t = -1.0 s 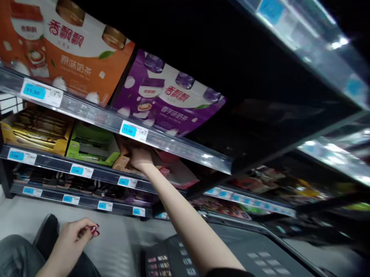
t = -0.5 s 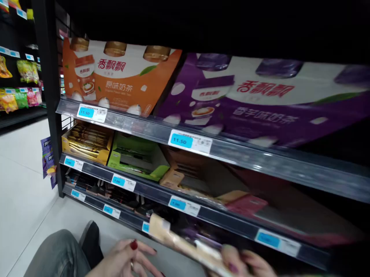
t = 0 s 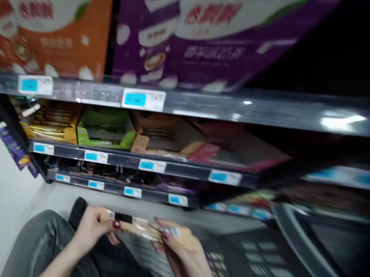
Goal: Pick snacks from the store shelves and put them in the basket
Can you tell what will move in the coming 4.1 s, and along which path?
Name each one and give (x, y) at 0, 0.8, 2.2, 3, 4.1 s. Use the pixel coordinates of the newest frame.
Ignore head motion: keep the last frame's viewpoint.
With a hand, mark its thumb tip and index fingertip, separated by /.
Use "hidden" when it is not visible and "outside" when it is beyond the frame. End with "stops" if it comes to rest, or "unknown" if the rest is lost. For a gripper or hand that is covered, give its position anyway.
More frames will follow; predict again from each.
beige milk tea sachet: (145, 229) (153, 261) (135, 223) (135, 224) (144, 239)
left hand: (122, 225)/(117, 232) outside (111, 207)/(110, 202) (110, 207)/(109, 203) (107, 224)/(109, 215)

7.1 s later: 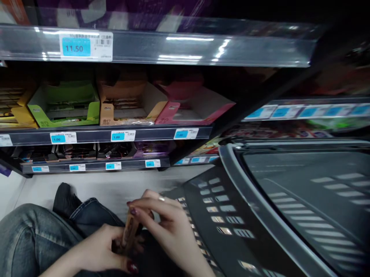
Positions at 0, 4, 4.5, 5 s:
beige milk tea sachet: hidden hidden (138, 119) (131, 157)
beige milk tea sachet: hidden hidden (129, 123) (101, 202)
right hand: (135, 204)/(128, 209) (131, 100)/(129, 99) (124, 115)/(131, 112) (105, 218)/(93, 217)

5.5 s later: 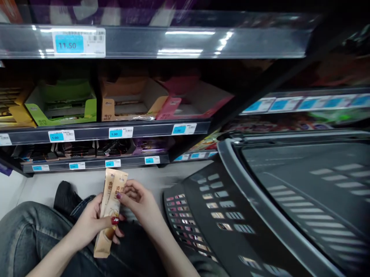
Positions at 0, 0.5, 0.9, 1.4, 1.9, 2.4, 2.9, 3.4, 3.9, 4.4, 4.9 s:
beige milk tea sachet: (122, 185) (118, 212) (119, 220) (124, 222) (126, 216) (124, 220) (127, 208) (109, 189) (111, 188) (116, 196) (118, 194)
beige milk tea sachet: (110, 212) (107, 209) (105, 210) (108, 215) (108, 214) (106, 214) (103, 212) (68, 186) (64, 183) (37, 200) (39, 201)
left hand: (120, 217)/(117, 198) (120, 219)/(117, 196) (125, 227)/(118, 216) (128, 231)/(126, 224) (127, 233)/(125, 222) (127, 230)/(123, 224) (123, 226)/(119, 215) (81, 181)/(80, 180) (81, 182)/(80, 179) (71, 202)/(64, 207) (76, 202)/(68, 206)
right hand: (116, 193)/(121, 190) (121, 189)/(118, 183) (123, 188)/(120, 183) (131, 180)/(125, 188) (134, 182)/(125, 184) (132, 179)/(126, 183) (141, 174)/(134, 175) (136, 187)/(138, 190) (137, 188)/(138, 188) (151, 199)/(157, 203) (153, 199)/(157, 204)

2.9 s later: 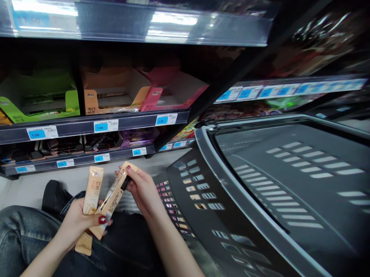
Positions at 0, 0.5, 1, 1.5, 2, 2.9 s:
beige milk tea sachet: (113, 200) (94, 184) (96, 183) (99, 190) (101, 189) (99, 182)
beige milk tea sachet: (90, 208) (52, 186) (46, 183) (12, 206) (15, 206) (46, 183)
left hand: (109, 218)/(107, 208) (66, 179)/(66, 178) (64, 180)/(65, 177) (52, 203)/(45, 209) (59, 201)/(51, 207) (66, 182)/(63, 183)
right hand: (125, 166)/(120, 168) (120, 179)/(123, 182) (121, 180)/(123, 180) (134, 189)/(138, 192) (135, 189)/(139, 194) (127, 174)/(129, 178)

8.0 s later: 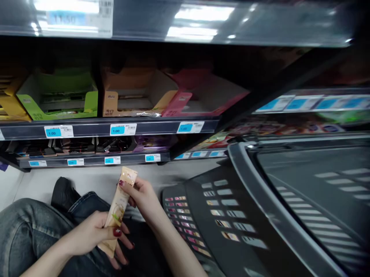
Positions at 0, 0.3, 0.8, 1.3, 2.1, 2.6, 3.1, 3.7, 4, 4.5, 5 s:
beige milk tea sachet: (117, 212) (118, 212) (115, 206) (113, 209) (124, 203) (117, 188) (107, 184) stops
left hand: (123, 230)/(127, 232) (123, 229)/(128, 234) (121, 222)/(117, 224) (120, 223)/(116, 228) (117, 224)/(110, 225) (98, 198)/(96, 196) (81, 186)/(82, 184) (80, 186)/(81, 186) (81, 184)/(81, 184) (80, 183)/(80, 188) (80, 184)/(81, 180)
right hand: (119, 180)/(121, 187) (118, 181)/(120, 188) (116, 182)/(118, 188) (115, 183)/(116, 190) (142, 172)/(126, 169) (139, 172)/(128, 166) (131, 180)/(126, 176) (131, 180)/(125, 175) (130, 179)/(124, 175) (129, 179)/(124, 178) (132, 183)/(127, 178)

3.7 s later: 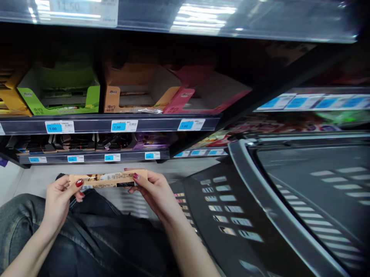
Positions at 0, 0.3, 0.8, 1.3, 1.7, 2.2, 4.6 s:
beige milk tea sachet: (108, 180) (107, 180) (107, 180) (107, 179) (113, 186) (120, 180) hidden
left hand: (81, 181)/(82, 181) (82, 179)/(82, 179) (81, 179)/(80, 183) (81, 179)/(82, 176) (84, 187)/(83, 182) (94, 188)/(95, 181) (66, 198)/(75, 185)
right hand: (132, 175)/(126, 171) (132, 175)/(125, 171) (130, 175)/(125, 174) (133, 178)/(129, 173) (143, 191)/(141, 196) (146, 175)/(144, 171) unknown

